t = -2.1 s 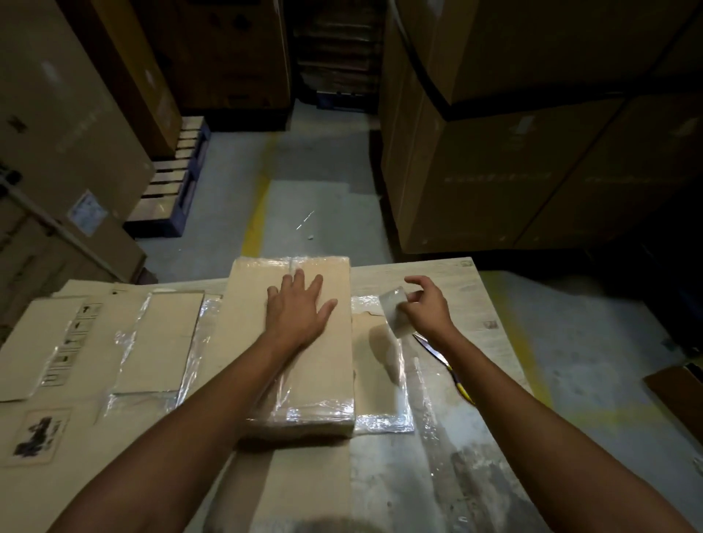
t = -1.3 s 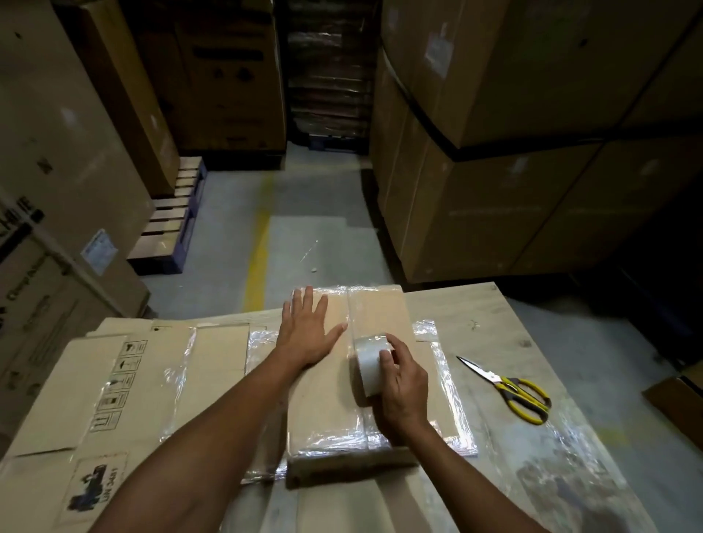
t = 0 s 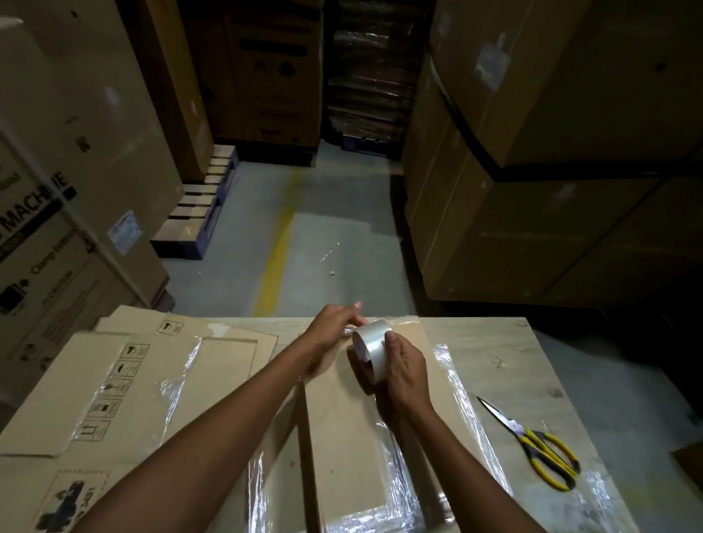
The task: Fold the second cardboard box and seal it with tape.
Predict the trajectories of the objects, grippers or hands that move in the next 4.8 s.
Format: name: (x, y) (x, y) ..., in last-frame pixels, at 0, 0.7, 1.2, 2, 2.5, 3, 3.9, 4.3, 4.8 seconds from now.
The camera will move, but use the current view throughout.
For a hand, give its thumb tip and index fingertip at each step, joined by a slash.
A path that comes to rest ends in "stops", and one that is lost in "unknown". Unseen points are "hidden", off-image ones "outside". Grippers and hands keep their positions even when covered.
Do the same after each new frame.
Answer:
roll of clear tape: (372, 349) (374, 344) (371, 340) (374, 343) (374, 339) (376, 347) (384, 396) (386, 433) (391, 443)
left hand: (360, 307)/(367, 328) (358, 319)/(354, 323) (355, 298)/(357, 302) (349, 335)/(352, 338) (335, 326)/(359, 329) (349, 333)/(360, 331) (351, 355)/(376, 328) (353, 361)/(379, 332) (356, 395)/(386, 361)
right hand: (388, 333)/(375, 353) (373, 340)/(381, 353) (353, 355)/(382, 331) (355, 359)/(388, 327) (350, 356)/(393, 323) (354, 362)/(398, 332) (365, 414)/(411, 369) (366, 447)/(401, 401) (370, 460)/(412, 419)

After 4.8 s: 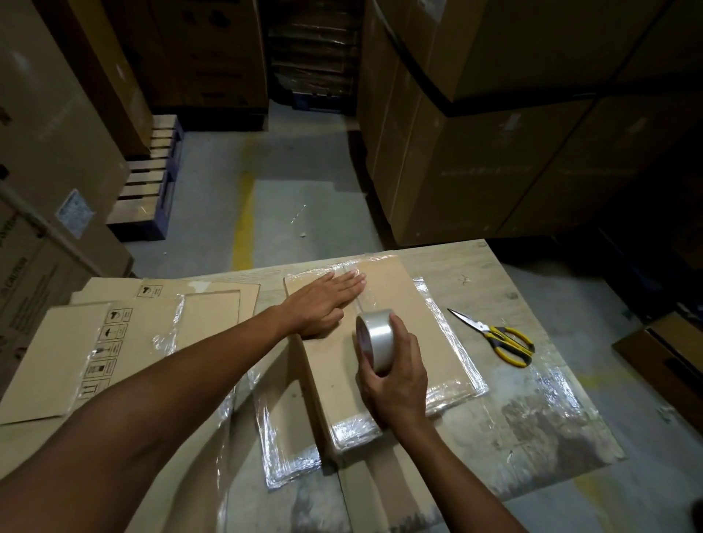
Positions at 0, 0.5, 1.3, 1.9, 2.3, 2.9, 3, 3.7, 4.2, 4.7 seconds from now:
small brown cardboard box: (365, 341) (368, 340) (370, 341) (370, 339) (373, 340) (370, 339) (371, 338) (363, 322) stops
roll of clear tape: (376, 340) (391, 379) (403, 409) (410, 450) (406, 447) (406, 454) (402, 454) (383, 442) stops
left hand: (340, 309)/(363, 280) (345, 313)/(368, 282) (359, 340)/(380, 309) (362, 340)/(381, 311) (379, 337)/(380, 309) (407, 356)/(372, 318) (405, 355)/(372, 314) (435, 325)/(431, 302) (441, 318)/(422, 291) (427, 312)/(416, 308)
right hand: (359, 353)/(390, 312) (378, 398)/(407, 342) (398, 415)/(422, 366) (399, 455)/(416, 390) (399, 464)/(411, 399) (410, 449)/(419, 402) (413, 441)/(414, 400) (433, 378)/(445, 358) (506, 361)/(496, 345) (499, 356)/(514, 362)

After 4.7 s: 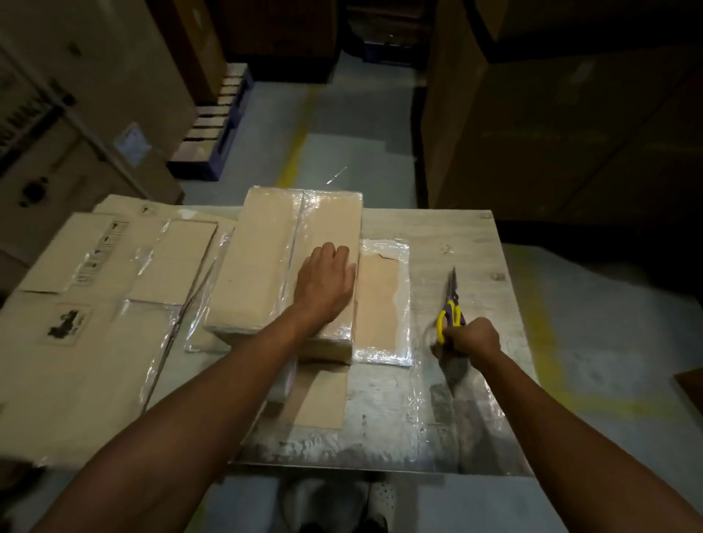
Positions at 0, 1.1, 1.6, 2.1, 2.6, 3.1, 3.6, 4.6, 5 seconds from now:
roll of clear tape: (286, 381) (281, 387) (278, 396) (281, 393) (282, 394) (275, 397) (157, 395) (319, 235) (321, 235)
yellow-handled scissors: (450, 311) (285, 309) (304, 308) (360, 363) (326, 348) (329, 345) (320, 324) (441, 328) (457, 325)
left hand: (349, 263)/(343, 259) (284, 369)/(262, 352) (274, 369)/(282, 373) (275, 365)/(284, 368) (275, 366)/(280, 367) (276, 372)/(279, 375) (162, 372)/(176, 367) (339, 255)/(341, 249) (338, 257)/(343, 250)
right hand: (443, 331)/(456, 340) (299, 336)/(314, 327) (316, 344)/(328, 334) (361, 384)/(391, 379) (337, 361)/(350, 373) (335, 362)/(345, 371) (338, 339)/(330, 356) (438, 335)/(440, 358) (448, 330)/(445, 336)

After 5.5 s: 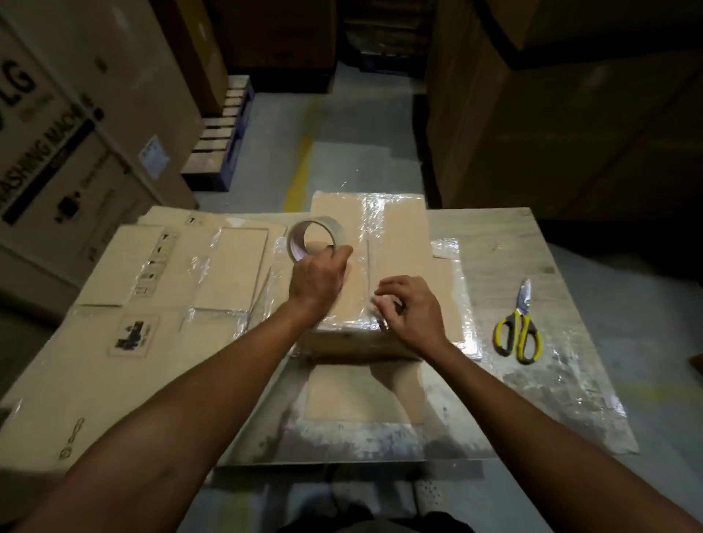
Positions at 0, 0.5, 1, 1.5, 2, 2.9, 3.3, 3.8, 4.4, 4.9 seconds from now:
small brown cardboard box: (368, 264) (368, 265) (367, 266) (369, 265) (368, 265) (374, 247) (348, 244) (336, 270) (341, 278) (342, 269)
roll of clear tape: (315, 241) (311, 246) (312, 247) (308, 222) (323, 169) (277, 174) (254, 203) (223, 242) (397, 238) (412, 238)
left hand: (342, 260)/(344, 250) (334, 272)/(337, 260) (332, 275)/(336, 262) (332, 231)/(332, 230) (348, 177)/(350, 180) (314, 167)/(315, 172) (269, 187)/(264, 186) (258, 243)/(259, 241) (409, 209)/(411, 211) (426, 211)/(411, 218)
right hand: (378, 297)/(377, 296) (356, 330)/(373, 305) (355, 333)/(375, 298) (360, 308)/(372, 296) (370, 293)/(396, 279) (431, 274)/(470, 284) (423, 237)/(447, 233) (393, 255)/(424, 241) (401, 258)/(427, 235) (391, 257)/(411, 250)

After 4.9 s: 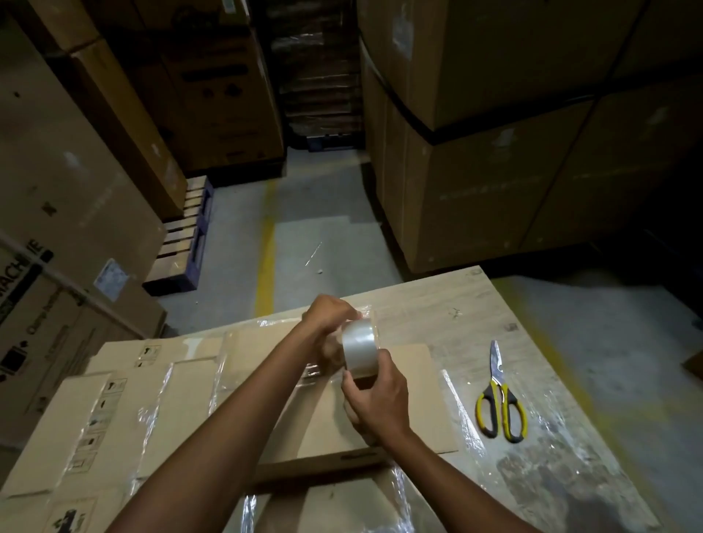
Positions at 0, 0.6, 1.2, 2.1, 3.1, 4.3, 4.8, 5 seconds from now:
roll of clear tape: (360, 347) (373, 339) (375, 341) (381, 342) (388, 388) (398, 426) (386, 475) (385, 477)
left hand: (370, 315)/(359, 321) (376, 303)/(370, 310) (381, 304)/(374, 315) (373, 301)/(388, 306) (378, 308)/(383, 314) stops
right hand: (342, 373)/(363, 359) (356, 344)/(394, 318) (364, 338)/(388, 313) (373, 335)/(394, 312) (382, 364)/(421, 348) (392, 438)/(426, 389) (384, 459)/(407, 415) (383, 463)/(408, 414)

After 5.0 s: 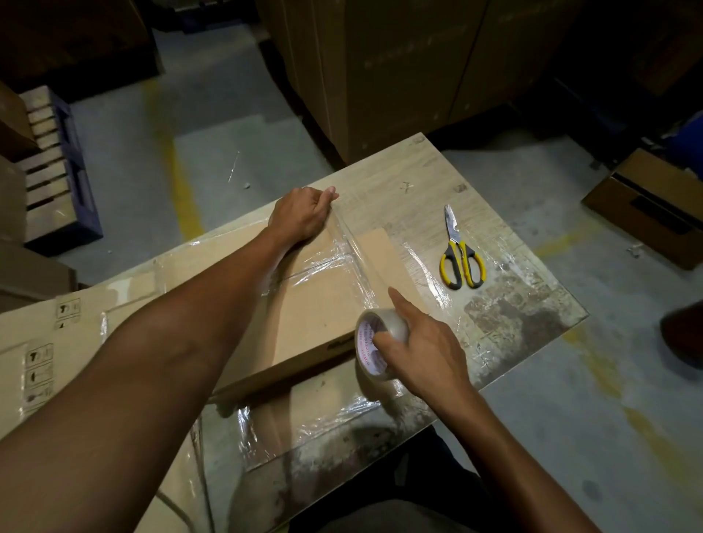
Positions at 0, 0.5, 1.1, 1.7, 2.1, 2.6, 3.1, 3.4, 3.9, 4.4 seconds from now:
small brown cardboard box: (269, 297) (269, 297) (269, 297) (269, 297) (269, 297) (269, 297) (247, 289) (252, 289) (257, 292) (254, 309)
roll of clear tape: (380, 343) (374, 361) (378, 362) (375, 369) (373, 368) (375, 338) (383, 345) stops
yellow-handled scissors: (457, 247) (457, 247) (457, 247) (457, 247) (457, 247) (457, 247) (457, 247) (459, 247) (450, 255) (347, 251)
left hand: (331, 187)/(331, 199) (332, 188)/(331, 198) (332, 187)/(330, 200) (343, 212)/(347, 210) (357, 252)/(352, 256) (384, 269)/(363, 279) (380, 258)/(354, 221) (379, 249)/(340, 214) (349, 241)/(327, 223) (346, 279)/(341, 280)
right hand: (378, 330)/(389, 282) (371, 342)/(381, 300) (375, 345)/(385, 302) (371, 323)/(377, 314) (369, 322)/(375, 328) (372, 296)/(375, 307) (377, 284)/(393, 312) (444, 264)/(448, 279) (449, 276)/(464, 277) (347, 284)/(364, 279)

